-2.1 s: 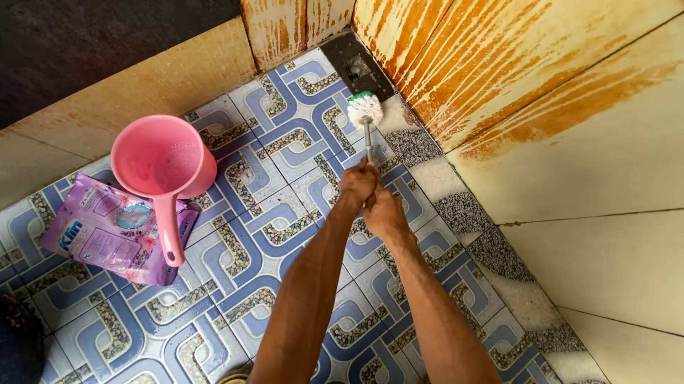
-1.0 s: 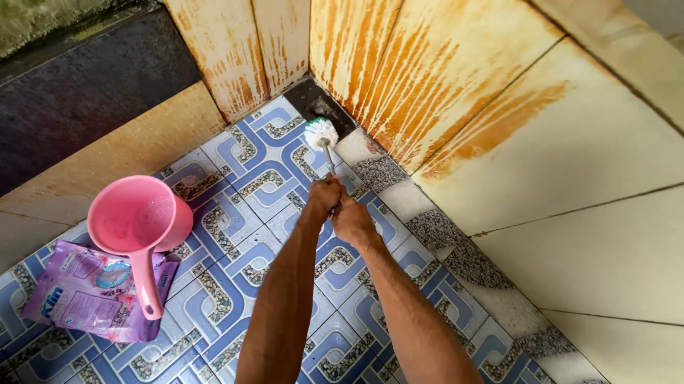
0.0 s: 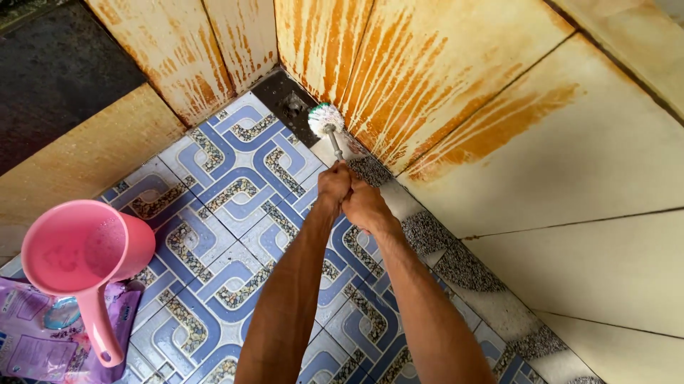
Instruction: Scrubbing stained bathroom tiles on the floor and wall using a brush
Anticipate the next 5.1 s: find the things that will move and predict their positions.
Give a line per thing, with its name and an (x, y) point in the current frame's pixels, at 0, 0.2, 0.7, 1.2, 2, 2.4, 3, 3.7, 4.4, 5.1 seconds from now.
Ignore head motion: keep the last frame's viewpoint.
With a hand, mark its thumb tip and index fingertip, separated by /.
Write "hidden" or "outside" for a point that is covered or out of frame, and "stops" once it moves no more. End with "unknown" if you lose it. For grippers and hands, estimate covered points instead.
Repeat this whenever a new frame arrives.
white and green toilet brush with gray handle: (335, 144) (318, 131) (313, 169) (277, 158) (277, 110) (250, 145) (264, 217) (289, 178) (280, 154) (274, 148)
left hand: (344, 161)/(350, 171) (327, 149)/(337, 157) (321, 185)/(332, 193) (287, 176)/(297, 185) (284, 124)/(295, 134) (262, 152)/(275, 159) (279, 233)/(294, 247) (314, 218)/(310, 214) (300, 194)/(298, 168) (297, 189)/(289, 165)
right hand: (346, 196)/(340, 173) (331, 183)/(326, 162) (326, 225)/(331, 190) (291, 215)/(295, 187) (286, 156)/(286, 138) (280, 179)/(270, 158) (294, 268)/(294, 241) (315, 244)/(309, 243) (314, 230)/(297, 249) (305, 224)/(287, 243)

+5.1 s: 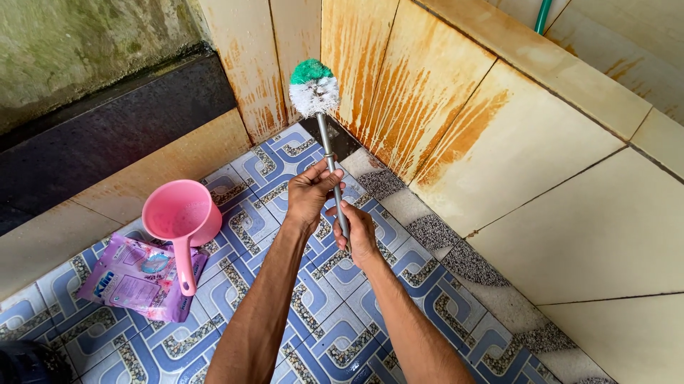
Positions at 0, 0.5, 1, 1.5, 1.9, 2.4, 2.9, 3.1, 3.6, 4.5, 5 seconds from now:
white and green toilet brush with gray handle: (326, 144) (316, 145) (314, 200) (321, 191) (358, 179) (424, 249) (519, 348) (519, 347) (513, 338) outside (336, 256)
left hand: (340, 174)/(335, 158) (330, 169)/(324, 156) (313, 209)/(318, 209) (323, 210)/(323, 208) (358, 207)/(352, 197) (430, 273)/(432, 290) (511, 377)/(502, 381) (510, 376)/(506, 368) (503, 361)/(498, 354) outside (337, 276)/(331, 273)
right hand: (345, 201)/(329, 217) (331, 200)/(319, 214) (327, 234)/(323, 234) (327, 228)/(329, 211) (362, 221)/(366, 203) (430, 303)/(440, 278) outside outside/(503, 383) outside/(506, 377) outside (331, 309)/(334, 299)

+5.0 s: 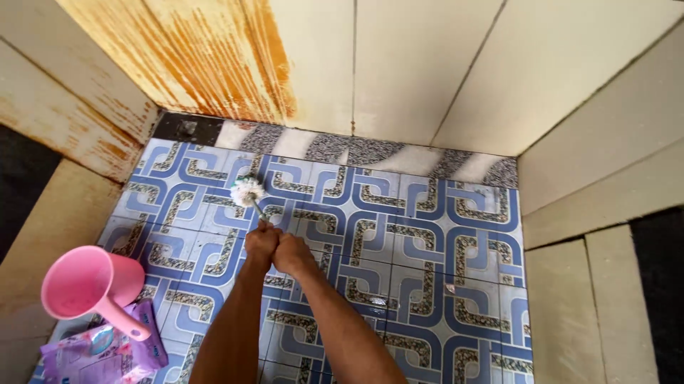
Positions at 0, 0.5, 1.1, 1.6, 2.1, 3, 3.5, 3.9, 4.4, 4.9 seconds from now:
white and green toilet brush with gray handle: (258, 210) (298, 175) (407, 192) (263, 198) (274, 196) (422, 201) (473, 198) (476, 222) (470, 224) (476, 228)
pink plastic water dipper: (91, 286) (91, 286) (91, 286) (91, 286) (127, 244) (386, 171) (451, 151) (469, 147) (484, 151) (495, 197)
left hand: (276, 227)/(272, 229) (308, 193)/(309, 202) (407, 213)/(403, 203) (146, 230)/(116, 229) (166, 249)/(159, 259) (391, 201)/(380, 195) (442, 178)/(435, 180) (460, 190)/(457, 187) (467, 200)/(463, 196) (497, 229)/(481, 233)
right hand: (274, 248)/(275, 240) (297, 217)/(302, 201) (399, 222)/(407, 215) (270, 224)/(274, 211) (280, 223)/(286, 212) (412, 226)/(404, 225) (458, 219)/(453, 214) (458, 240)/(463, 239) (451, 237)/(444, 238) (426, 261)/(431, 256)

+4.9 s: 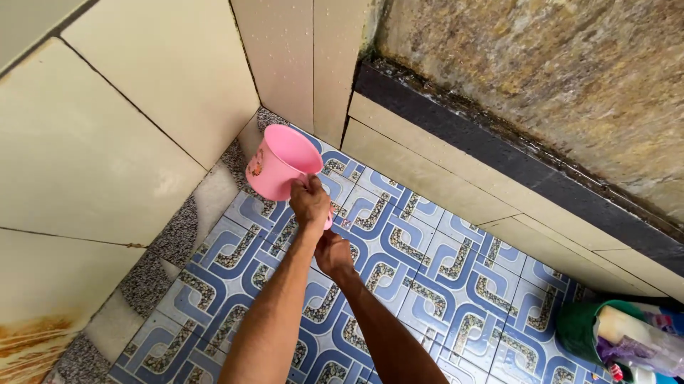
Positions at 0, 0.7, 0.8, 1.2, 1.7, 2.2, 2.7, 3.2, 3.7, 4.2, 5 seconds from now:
white and green toilet brush with gray handle: (307, 183) (316, 180) (306, 183) (278, 203) (303, 183) (304, 185) (329, 167) (300, 193) (315, 182) (359, 183) (339, 166)
pink plastic water dipper: (284, 163) (233, 194) (207, 214) (144, 270) (164, 258) (151, 262) stops
left hand: (314, 173)/(313, 187) (244, 213)/(256, 224) (226, 227)/(234, 245) (179, 275)/(140, 309) (226, 257)/(195, 258) (236, 241)/(219, 235) (340, 189)/(342, 191) (313, 213)/(323, 212) (329, 204)/(333, 207) (371, 207)/(366, 199) (351, 186)/(355, 189)
right hand: (318, 239)/(315, 231) (330, 208)/(328, 200) (319, 211)/(318, 202) (292, 230)/(294, 217) (318, 218)/(317, 202) (315, 219)/(314, 202) (337, 211)/(338, 190) (321, 239)/(319, 212) (329, 228)/(326, 208) (378, 237)/(373, 213) (357, 213)/(352, 191)

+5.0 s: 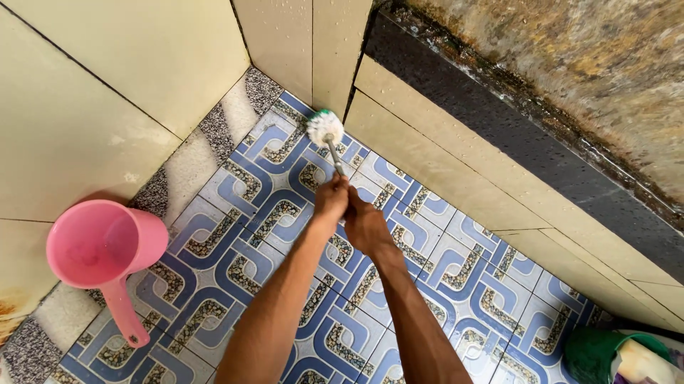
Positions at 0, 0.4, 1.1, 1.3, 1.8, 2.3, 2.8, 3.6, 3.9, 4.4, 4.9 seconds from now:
white and green toilet brush with gray handle: (335, 155) (312, 138) (262, 104) (244, 133) (183, 218) (323, 157) (272, 121) (309, 155) (317, 115) (342, 162) outside
left hand: (346, 178)/(350, 182) (327, 160)/(326, 160) (277, 123)/(283, 128) (258, 152)/(268, 156) (209, 229)/(225, 236) (336, 174)/(337, 178) (285, 140)/(292, 149) (317, 171)/(320, 172) (330, 144)/(330, 138) (346, 181)/(341, 175) (385, 52)/(365, 15)
right hand: (350, 212)/(346, 185) (327, 195)/(329, 167) (272, 156)/(276, 146) (262, 189)/(264, 170) (221, 273)/(211, 241) (334, 213)/(337, 185) (280, 175)/(287, 146) (316, 199)/(321, 181) (337, 184)/(336, 159) (351, 212)/(351, 197) (383, 134)/(386, 89)

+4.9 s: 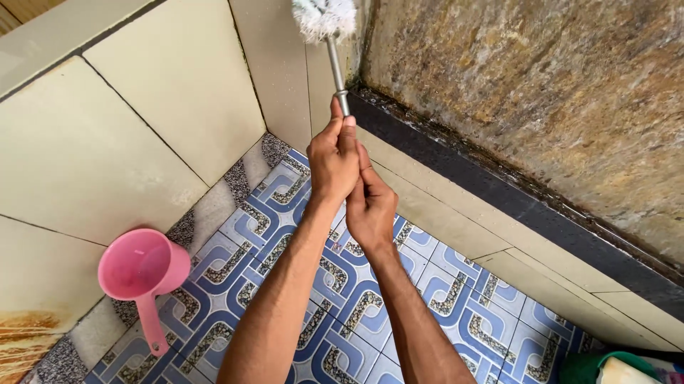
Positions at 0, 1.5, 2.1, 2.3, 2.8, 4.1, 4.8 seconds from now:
white and green toilet brush with gray handle: (340, 87) (338, 131) (309, 190) (291, 177) (268, 199) (254, 181) (313, 209)
left hand: (352, 120)/(339, 96) (349, 160)/(342, 144) (316, 212)/(311, 199) (303, 202)/(295, 188) (285, 219)/(279, 209) (272, 199)/(262, 193) (324, 220)/(327, 220)
right hand: (354, 176)/(355, 145) (350, 197)/(355, 173) (312, 234)/(316, 212) (295, 222)/(297, 210) (283, 250)/(285, 233) (267, 228)/(269, 204) (322, 255)/(324, 228)

